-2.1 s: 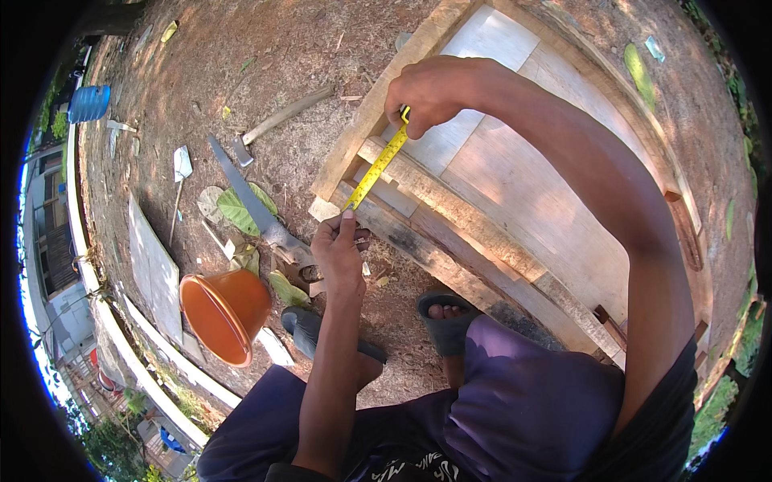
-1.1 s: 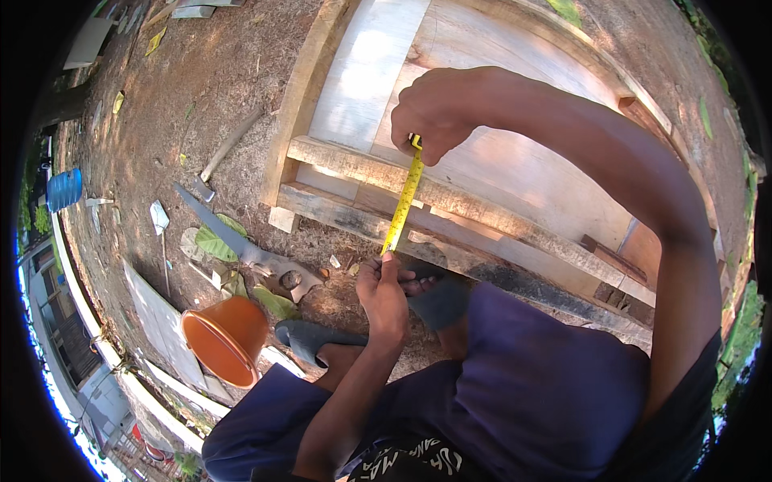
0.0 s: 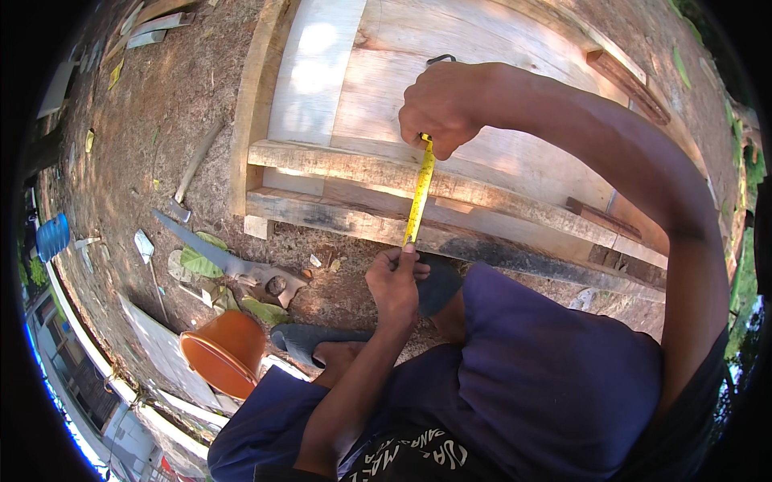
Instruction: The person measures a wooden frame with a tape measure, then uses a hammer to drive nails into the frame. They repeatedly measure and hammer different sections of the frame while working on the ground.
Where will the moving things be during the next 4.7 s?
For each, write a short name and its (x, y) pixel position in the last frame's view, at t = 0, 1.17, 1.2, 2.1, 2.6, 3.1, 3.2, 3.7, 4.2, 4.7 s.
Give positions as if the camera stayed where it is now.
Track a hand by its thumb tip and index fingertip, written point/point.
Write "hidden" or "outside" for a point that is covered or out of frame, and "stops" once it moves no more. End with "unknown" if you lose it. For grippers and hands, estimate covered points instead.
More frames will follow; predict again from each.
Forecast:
yellow and black tape measure: (427, 137) (425, 139) (424, 139) (414, 134) (416, 136) (414, 132) (413, 132) (412, 131) (378, 138) (394, 205)
left hand: (409, 245)/(412, 254) (411, 246)/(410, 256) (410, 246)/(409, 256) (323, 217)/(352, 212) unknown
right hand: (449, 147)/(440, 140) (447, 150)/(438, 142) (448, 150)/(439, 142) (435, 142)/(427, 138) (437, 145)/(429, 140) (438, 141)/(431, 137) (437, 141)/(430, 136) (434, 143)/(426, 136) (394, 151)/(352, 119) (404, 226)/(400, 190)

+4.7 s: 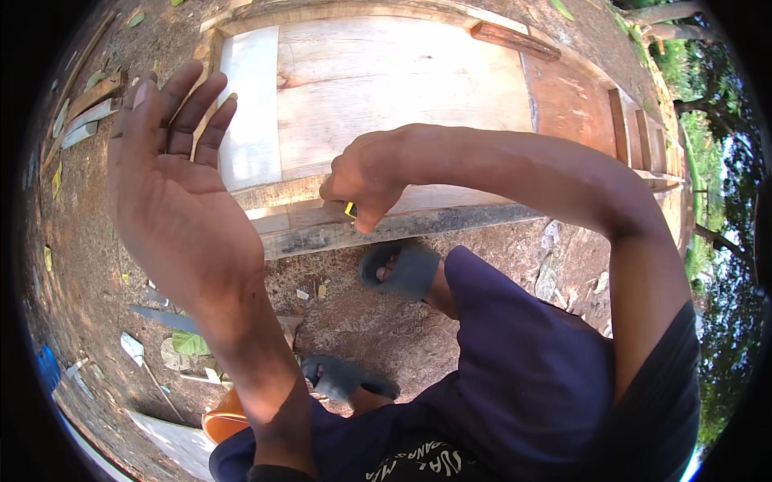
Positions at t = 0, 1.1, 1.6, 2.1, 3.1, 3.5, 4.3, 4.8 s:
yellow and black tape measure: (351, 210) hidden (361, 296) (368, 295) (377, 293) (366, 301) (334, 335) (335, 302)
right hand: (366, 223)/(350, 197) (434, 344)/(431, 320) (360, 289)/(354, 253) (413, 232)/(396, 222) (378, 283)/(379, 257) (362, 298)/(358, 270) (327, 327)/(318, 307) (346, 284)/(337, 273)

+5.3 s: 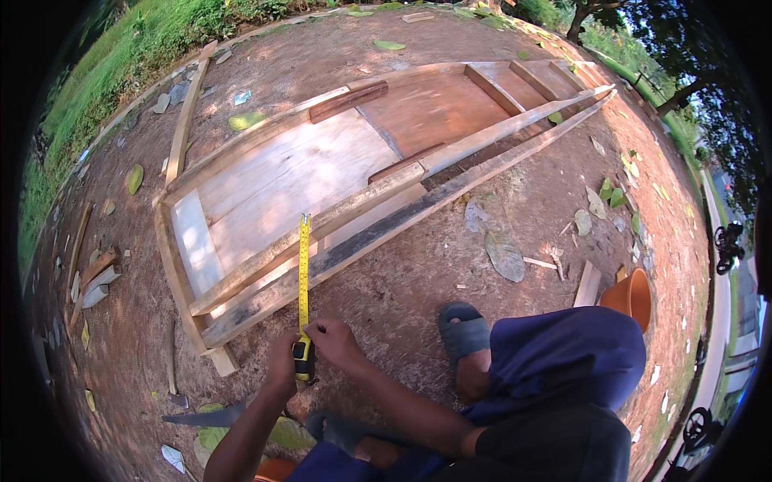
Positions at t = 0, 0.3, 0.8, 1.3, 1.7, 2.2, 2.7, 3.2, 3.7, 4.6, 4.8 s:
yellow and black tape measure: (304, 358) (316, 372) (330, 400) (310, 379) (208, 336) (213, 361) (236, 390) stops
left hand: (302, 336)/(311, 340) (327, 351)/(325, 360) (344, 381)/(344, 389) (306, 350)/(314, 360) (201, 315)/(210, 318) (204, 342)/(212, 344) (222, 366)/(231, 373) (223, 366)/(233, 371) (225, 362)/(233, 370) (223, 361)/(234, 369) (219, 358)/(232, 367)
right hand: (311, 325)/(313, 335) (352, 288)/(351, 296) (388, 262)/(383, 274) (372, 271)/(371, 272) (353, 287)/(352, 286) (354, 286)/(351, 284) (351, 288)/(349, 285) stops

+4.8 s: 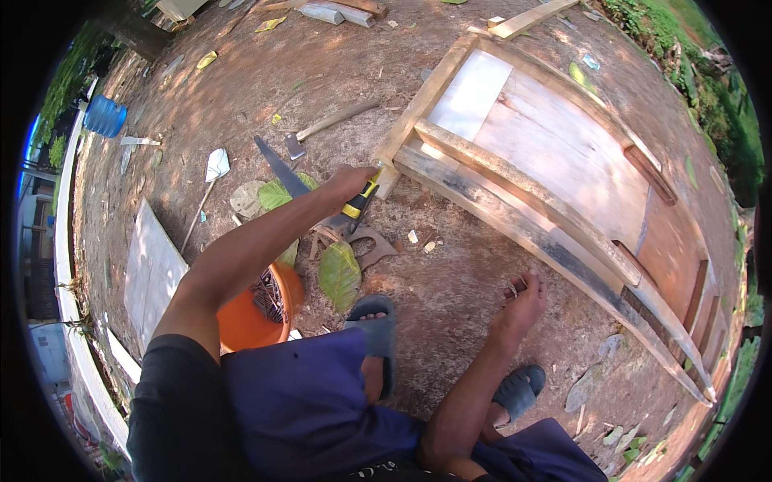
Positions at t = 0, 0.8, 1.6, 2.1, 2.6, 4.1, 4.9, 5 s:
yellow and black tape measure: (358, 201) (277, 187) (281, 144) (285, 119) hidden hidden hidden hidden
wooden-handled hammer: (328, 122) (328, 122) (333, 122) (340, 111) (397, 60) hidden hidden hidden
hand saw: (328, 222) (328, 222) (314, 212) (321, 196) (484, 308) hidden hidden hidden
left hand: (377, 169)/(374, 187) (292, 172)/(291, 173) (311, 137)/(313, 132) (323, 125)/(321, 121) (382, 77)/(382, 63) unknown
right hand: (534, 272)/(530, 269) (390, 269)/(406, 245) (366, 258)/(381, 236) (360, 245)/(370, 229) (450, 354)/(463, 337) unknown

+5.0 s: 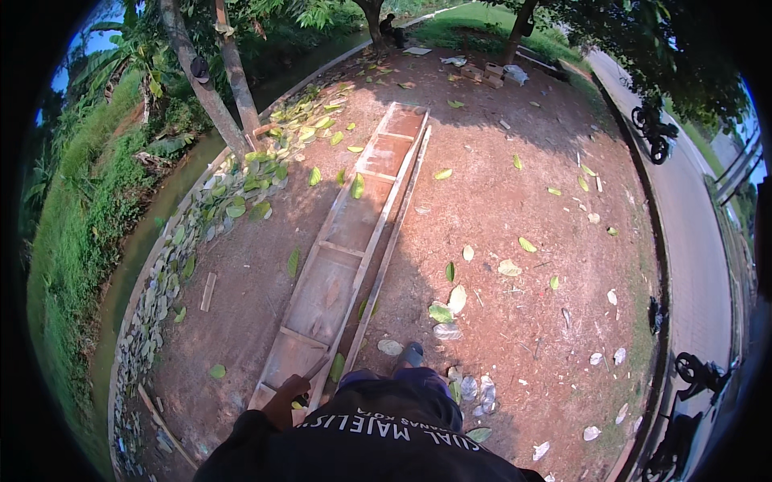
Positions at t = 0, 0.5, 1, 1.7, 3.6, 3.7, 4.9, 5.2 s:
yellow and black tape measure: (298, 401) (343, 266) (390, 150) hidden hidden hidden (481, 138) (476, 136)
wooden-handled hammer: (310, 374) (353, 247) (393, 147) hidden hidden hidden (462, 119) (462, 119)
hand saw: (506, 291) (522, 208) (514, 139) (501, 79) (426, 94) stops
long wooden frame with plywood panel: (326, 283) (326, 283) (326, 283) (326, 283) (326, 283) (326, 283) (411, 129) (411, 124)
left hand: (311, 387)/(308, 390) (360, 325)/(360, 331) (398, 140)/(392, 143) (431, 143)/(431, 148) (470, 137)/(472, 139) (470, 137)/(472, 139) (472, 142)/(474, 145) (466, 138)/(470, 142)
right hand: (448, 417)/(453, 420) (515, 262)/(526, 261) (500, 253)/(504, 261) (508, 101)/(511, 101) (434, 109)/(430, 108) (432, 110)/(428, 110) (432, 120)/(428, 119) (432, 117)/(428, 115)

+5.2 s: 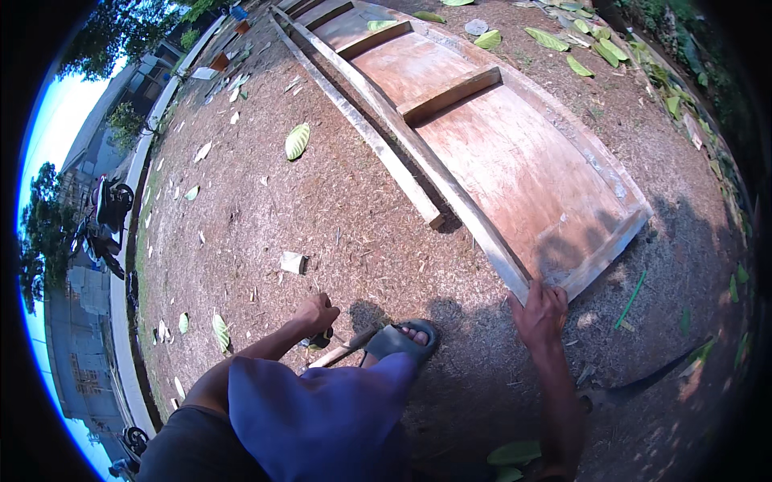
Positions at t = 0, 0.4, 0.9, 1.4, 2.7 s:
yellow and black tape measure: (317, 339) (323, 346) (314, 350) (456, 349) (503, 387)
long wooden frame with plywood panel: (422, 84) (429, 91) (448, 97) (463, 118) (463, 118)
left hand: (336, 311)/(326, 311) (346, 320)/(334, 324) (336, 323)/(326, 326) (497, 319)/(484, 324) (346, 320)/(343, 312)
right hand: (511, 298)/(530, 289) (517, 301)/(536, 290) (522, 323)/(540, 307) (457, 366)/(475, 349) (497, 383)/(517, 369)

